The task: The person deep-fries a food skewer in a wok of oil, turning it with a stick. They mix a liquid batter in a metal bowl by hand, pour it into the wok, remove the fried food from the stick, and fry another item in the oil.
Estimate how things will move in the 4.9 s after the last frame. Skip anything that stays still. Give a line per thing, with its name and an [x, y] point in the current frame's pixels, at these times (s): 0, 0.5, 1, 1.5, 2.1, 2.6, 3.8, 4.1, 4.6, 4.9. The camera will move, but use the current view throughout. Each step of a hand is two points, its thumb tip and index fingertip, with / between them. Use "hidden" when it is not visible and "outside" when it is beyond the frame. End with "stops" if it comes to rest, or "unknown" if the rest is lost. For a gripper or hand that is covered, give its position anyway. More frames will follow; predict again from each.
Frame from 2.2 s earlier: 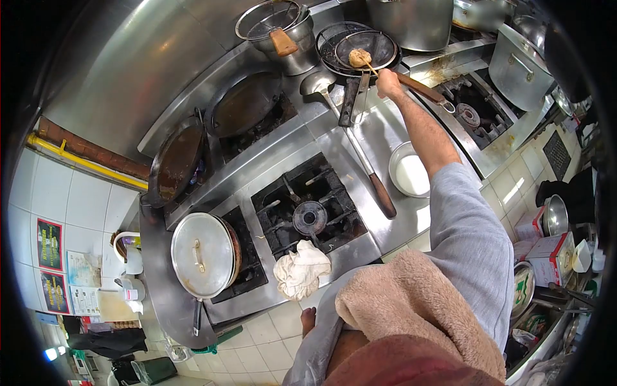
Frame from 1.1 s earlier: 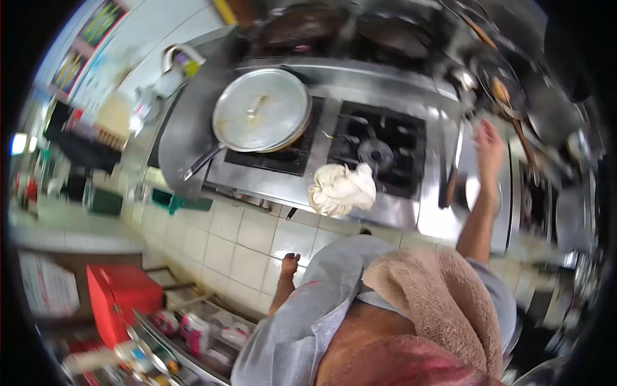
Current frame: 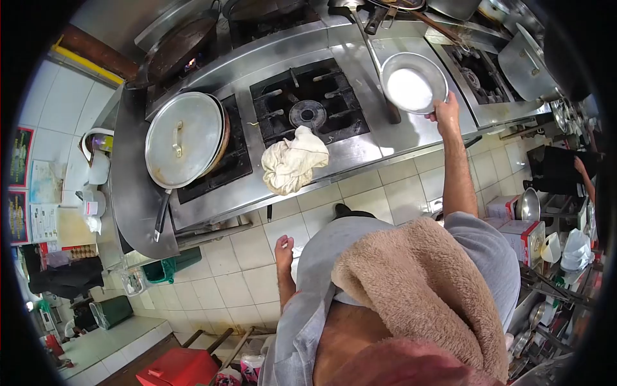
metal mixing bowl: [414, 83] [205, 202] [136, 298] [121, 261] [119, 190] [122, 163] [123, 200] [118, 224] [128, 256] [144, 273]
white faucet handle: hidden hidden [82, 225] [102, 170] [120, 136] stops
left hand: [291, 238]/[285, 235] [207, 273]/[197, 261] [135, 316]/[134, 303] [113, 277]/[118, 268] [109, 199]/[114, 195] [114, 172]/[118, 168] [121, 214]/[118, 206] [119, 239]/[116, 228] [130, 275]/[127, 260] [144, 292]/[140, 274]
right hand: [433, 102]/[436, 91] [225, 188]/[213, 172] [131, 285]/[126, 275] [96, 175]/[100, 167] [117, 133]/[124, 128] [121, 137]/[124, 127] [112, 174]/[112, 169] [123, 233]/[117, 228] [136, 272]/[128, 261] [151, 281]/[144, 271]

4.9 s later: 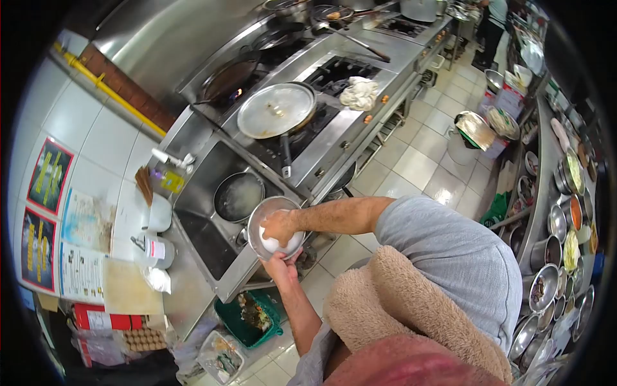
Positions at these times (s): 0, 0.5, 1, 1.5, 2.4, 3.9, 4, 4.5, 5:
metal mixing bowl: [276, 229] [368, 190] [431, 157] [449, 160] [449, 166] [450, 159] [451, 160] [450, 161] [439, 149]
left hand: [283, 252]/[267, 240] [370, 217]/[351, 198] [424, 178]/[413, 156] [438, 177]/[432, 153] [438, 183]/[435, 161] [440, 176]/[433, 153] [441, 177]/[434, 154] [440, 177]/[434, 154] [433, 168]/[422, 145]
right hand: [286, 244]/[271, 240] [362, 197]/[358, 193] [424, 178]/[420, 169] [438, 170]/[434, 165] [444, 181]/[444, 175] [446, 175]/[448, 164] [446, 175]/[450, 165] [448, 173]/[449, 169] [443, 151]/[442, 150]

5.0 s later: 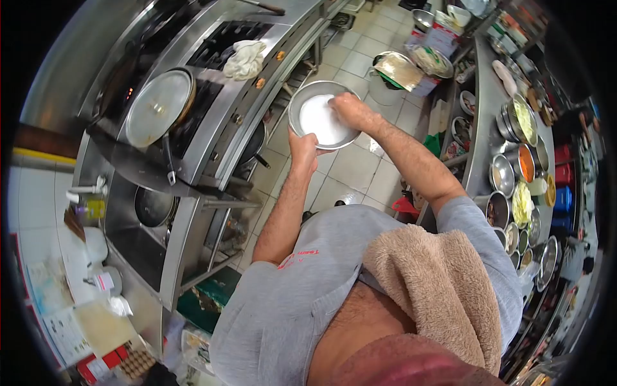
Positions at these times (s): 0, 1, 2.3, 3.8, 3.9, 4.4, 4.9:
metal mixing bowl: [325, 115] [267, 108] [113, 39] [93, 88] [91, 90] [108, 63] [97, 58]
left hand: [318, 141]/[304, 112] [272, 133]/[250, 116] [117, 157]/[96, 168] [120, 162]/[97, 181] stops
right hand: [337, 112]/[335, 110] [281, 96]/[271, 97] [123, 21]/[123, 25] [91, 69]/[92, 68] [89, 71]/[89, 71] [107, 50]/[105, 49] [102, 49]/[104, 43]

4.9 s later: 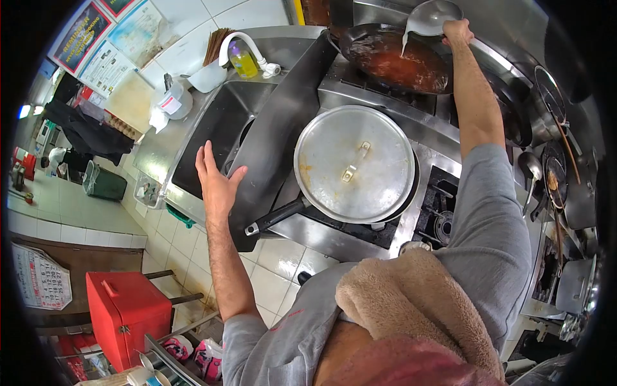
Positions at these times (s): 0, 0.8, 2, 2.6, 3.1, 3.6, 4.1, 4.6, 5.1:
metal mixing bowl: [434, 17] [280, 24] outside outside hidden hidden hidden hidden hidden
left hand: [243, 169]/[208, 142] [212, 293]/[191, 287] outside outside outside [143, 235]/[138, 229] [175, 186]/[175, 171] [248, 209]/[227, 180] [227, 207]/[201, 198]
right hand: [449, 24]/[459, 23] [309, 30]/[300, 32] outside [181, 296]/[182, 293] [167, 235]/[168, 233] [188, 196]/[192, 198] [244, 213]/[253, 205] [519, 269]/[518, 264] [562, 215]/[564, 214]

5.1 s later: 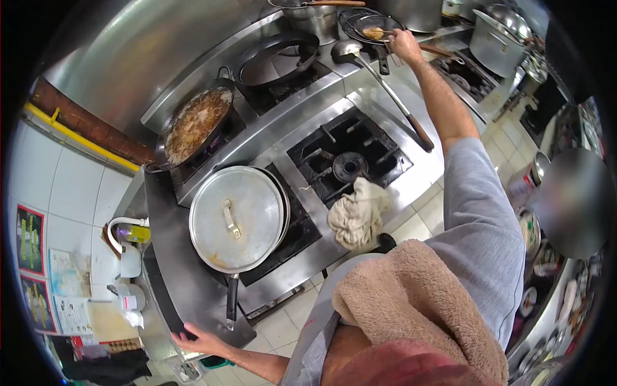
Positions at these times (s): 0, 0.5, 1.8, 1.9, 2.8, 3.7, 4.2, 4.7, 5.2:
wooden stick: [386, 34] hidden [184, 358] [184, 382] [163, 381] [172, 374] [162, 365] [154, 362] [141, 305]
golden fried food piece: [373, 33] [374, 32] [184, 352] [186, 377] [170, 381] [179, 368] hidden hidden hidden
left hand: [188, 326]/[174, 334] [331, 338]/[334, 341] [219, 382]/[206, 368] outside/[199, 381] [172, 383]/[173, 383] [179, 371]/[176, 369] [177, 370]/[170, 369] [174, 372]/[169, 372] [175, 347]/[166, 344]
right hand: [390, 37]/[393, 34] [387, 32]/[386, 32] [209, 346]/[217, 350] [201, 371]/[208, 374] [165, 375]/[170, 377] [172, 371]/[175, 369] [165, 366]/[167, 363] [166, 366]/[163, 361] [160, 313]/[157, 306]

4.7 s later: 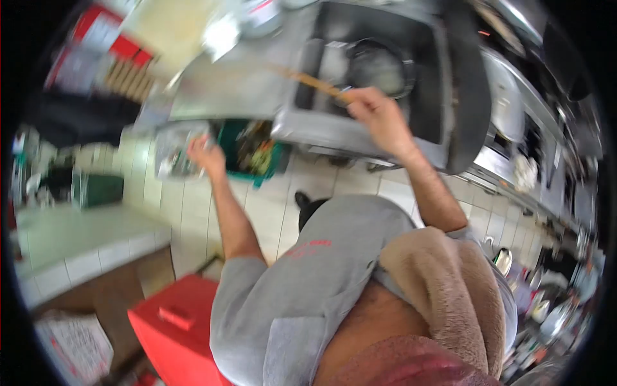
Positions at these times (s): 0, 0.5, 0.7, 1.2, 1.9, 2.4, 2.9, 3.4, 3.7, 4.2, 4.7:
wooden stick: [313, 83] [520, 70] [535, 62] [531, 46] hidden hidden [525, 54] [519, 35] hidden hidden hidden
left hand: [215, 141]/[206, 136] [441, 107]/[437, 91] [489, 127]/[488, 110] [503, 119]/[501, 96] [495, 111]/[489, 91] [516, 112]/[490, 88] [511, 109]/[487, 88] [509, 106]/[482, 87] [508, 104]/[482, 86] [506, 105]/[484, 86] [512, 106]/[489, 86]
right hand: [354, 106]/[351, 97] [533, 101]/[532, 95] [547, 88]/[546, 84] [538, 52]/[536, 49] [498, 18]/[495, 18] [520, 45]/[516, 41] [533, 58]/[530, 56] [525, 39]/[523, 37] [507, 23]/[505, 22] [485, 13]/[484, 14] [509, 39]/[508, 37]

